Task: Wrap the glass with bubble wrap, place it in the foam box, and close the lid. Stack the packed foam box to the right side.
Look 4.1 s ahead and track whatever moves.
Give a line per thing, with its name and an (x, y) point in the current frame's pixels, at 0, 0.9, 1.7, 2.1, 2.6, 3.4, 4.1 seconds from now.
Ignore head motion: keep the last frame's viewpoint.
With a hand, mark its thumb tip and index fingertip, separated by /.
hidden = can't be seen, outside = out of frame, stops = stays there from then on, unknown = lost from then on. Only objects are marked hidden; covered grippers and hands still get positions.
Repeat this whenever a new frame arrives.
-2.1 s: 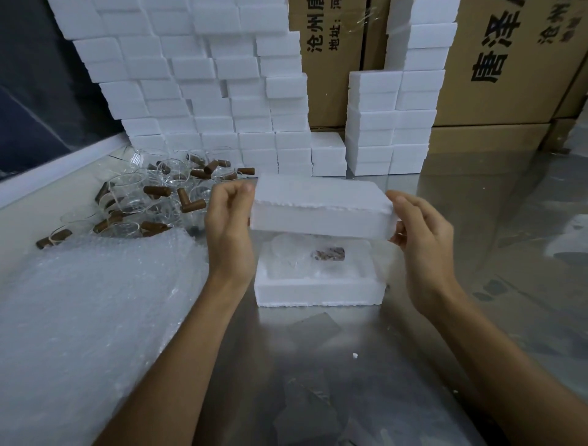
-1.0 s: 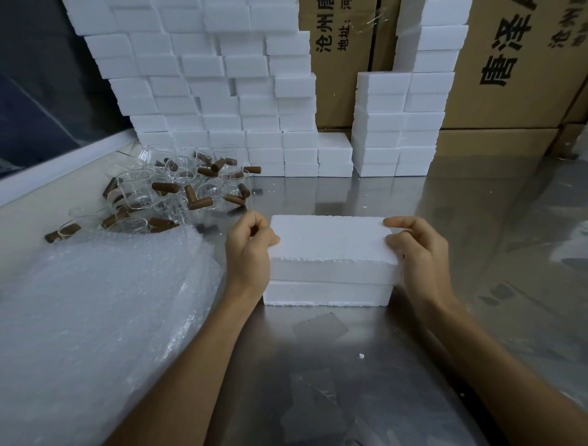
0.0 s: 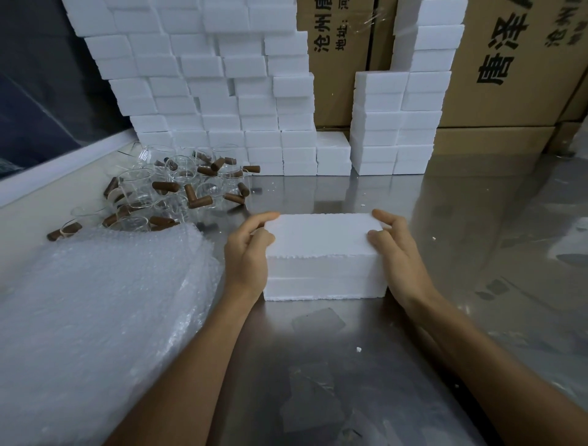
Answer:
white foam box lid: (325, 243) (325, 243) (329, 229) (312, 213) (322, 202) (381, 33) (382, 43)
white foam box base: (325, 287) (326, 289) (325, 272) (304, 247) (323, 237) (378, 63) (377, 64)
left hand: (268, 233)/(281, 214) (268, 231)/(265, 246) (281, 224)/(283, 229) (329, 220)/(303, 229) (326, 186)/(312, 210) (334, 241)/(320, 226) (331, 257)/(317, 254)
right hand: (372, 231)/(369, 210) (369, 230)/(367, 208) (374, 234)/(363, 230) (350, 234)/(345, 226) (340, 251)/(346, 196) (393, 84)/(406, 20) (394, 78)/(395, 28)

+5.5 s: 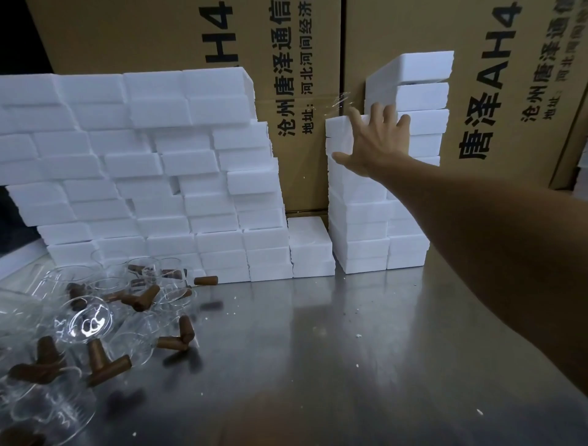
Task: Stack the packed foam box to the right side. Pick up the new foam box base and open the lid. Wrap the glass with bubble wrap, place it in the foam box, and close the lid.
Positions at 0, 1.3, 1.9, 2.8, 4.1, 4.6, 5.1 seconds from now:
white foam box lid: (311, 239) (311, 239) (307, 235) (313, 308) (300, 393) (290, 399) (275, 395)
white foam box base: (313, 269) (313, 269) (302, 261) (310, 368) outside stops

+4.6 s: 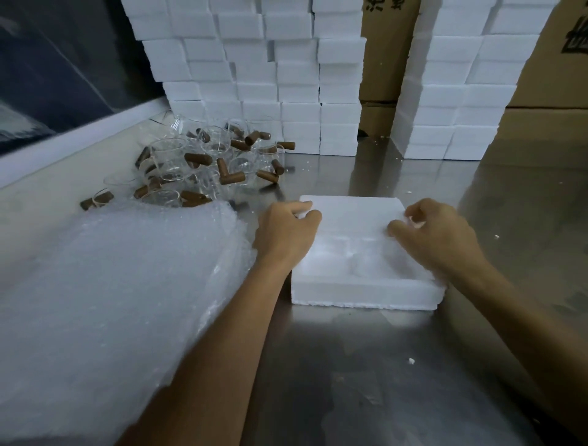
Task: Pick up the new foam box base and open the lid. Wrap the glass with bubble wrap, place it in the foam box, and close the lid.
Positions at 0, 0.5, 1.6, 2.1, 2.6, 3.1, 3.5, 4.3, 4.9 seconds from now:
white foam box lid: (352, 215) (341, 212) stops
glass cup with wooden handle: hidden hidden (284, 157) (353, 169) (377, 199) (354, 225) (355, 221) (377, 207) (382, 207)
bubble wrap sheet: hidden hidden hidden hidden hidden (115, 309) (115, 309) (115, 309) (131, 271)
left hand: (316, 210)/(312, 197) (328, 209)/(317, 216) (324, 203)/(310, 199) (307, 191)/(296, 188) (377, 230)/(360, 160) (355, 251)/(333, 188) (347, 247)/(329, 179) (307, 225)/(294, 172) (272, 210)/(274, 178)
right hand: (387, 222)/(401, 214) (290, 183)/(289, 179) (297, 156)/(295, 163) (398, 177)/(376, 184) (449, 211)/(425, 224) (360, 255)/(377, 189) (360, 252)/(379, 191) (374, 243)/(403, 186) (377, 239)/(407, 187)

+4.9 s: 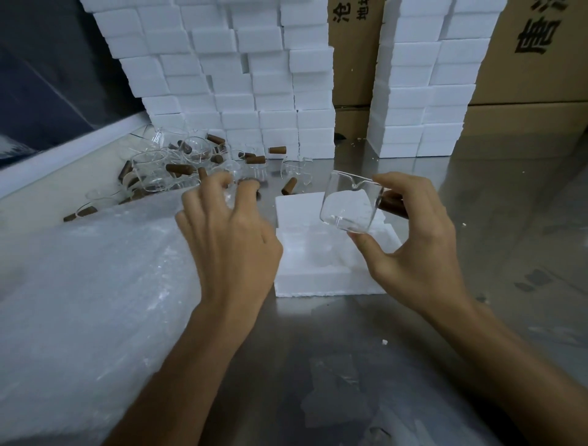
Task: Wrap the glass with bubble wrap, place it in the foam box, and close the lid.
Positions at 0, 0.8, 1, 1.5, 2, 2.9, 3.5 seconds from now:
glass cup with wooden handle: (351, 202) (398, 183) (406, 178) (361, 196) (345, 216) (336, 234) (368, 202)
bubble wrap sheet: (115, 276) (227, 196) (242, 185) (263, 179) (268, 185) (284, 172) (307, 169)
left hand: (249, 212)/(249, 182) (270, 228)/(268, 231) (269, 232)/(264, 236) (278, 205)/(299, 213) (295, 220)/(293, 202) (307, 246)/(325, 181) (333, 259)/(377, 187)
right hand: (349, 233)/(371, 182) (366, 210)/(411, 206) (399, 180)/(396, 201) (406, 169)/(388, 211) (376, 185)/(366, 229) (338, 212)/(316, 208) (363, 198)/(359, 200)

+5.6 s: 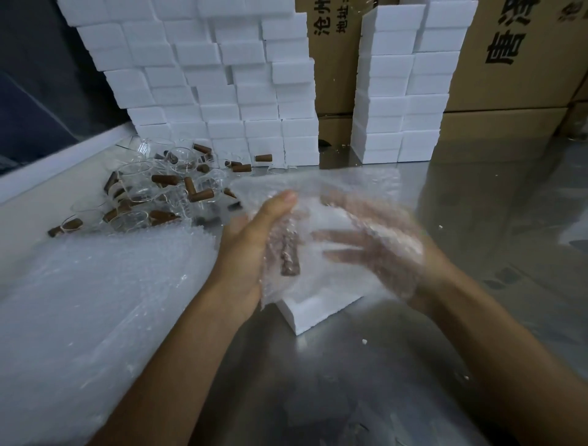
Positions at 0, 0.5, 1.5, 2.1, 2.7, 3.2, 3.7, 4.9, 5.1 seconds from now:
glass cup with wooden handle: (285, 225) (250, 219) (320, 229) (308, 235) (302, 239) (305, 235) (306, 234) (317, 227) (302, 218)
bubble wrap sheet: (326, 230) (278, 186) (350, 175) (323, 194) (300, 213) (299, 220) (303, 225) (321, 221) (307, 214)
left hand: (302, 196)/(302, 199) (238, 181)/(254, 173) (308, 197)/(318, 197) (266, 191)/(300, 198) (246, 185)/(271, 186) (254, 187)/(282, 182) (273, 194)/(286, 184) (346, 242)/(320, 215) (324, 220)/(288, 188)
right hand: (334, 212)/(322, 204) (361, 197)/(357, 198) (356, 196)/(365, 203) (337, 204)/(344, 210) (318, 232)/(322, 196) (348, 194)/(346, 242) (350, 198)/(366, 246) (364, 186)/(354, 221) (352, 193)/(318, 201)

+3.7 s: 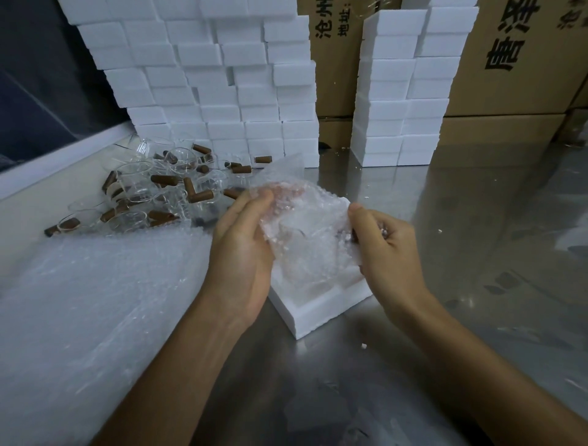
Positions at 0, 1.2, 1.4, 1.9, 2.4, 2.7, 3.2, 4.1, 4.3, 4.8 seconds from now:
glass cup with wooden handle: (308, 237) (319, 231) (304, 221) (310, 244) (300, 246) (301, 248) (305, 249) (332, 225) (335, 231) (338, 232)
bubble wrap sheet: (305, 228) (323, 224) (309, 217) (312, 239) (298, 243) (299, 245) (303, 246) (332, 220) (335, 226) (339, 229)
left hand: (275, 197)/(288, 186) (348, 246)/(323, 218) (326, 224)/(290, 191) (331, 261)/(311, 231) (343, 271)/(307, 206) (340, 270)/(308, 212) (354, 274)/(317, 219) (303, 218)/(326, 204) (330, 228)/(323, 210) (333, 228)/(313, 237)
right hand: (352, 202)/(368, 250) (366, 190)/(356, 225) (355, 197)/(320, 204) (329, 231)/(326, 211) (329, 255)/(309, 278) (312, 230)/(301, 270) (330, 212)/(291, 264) (342, 250)/(335, 214) (354, 241)/(330, 222) (358, 226)/(329, 217)

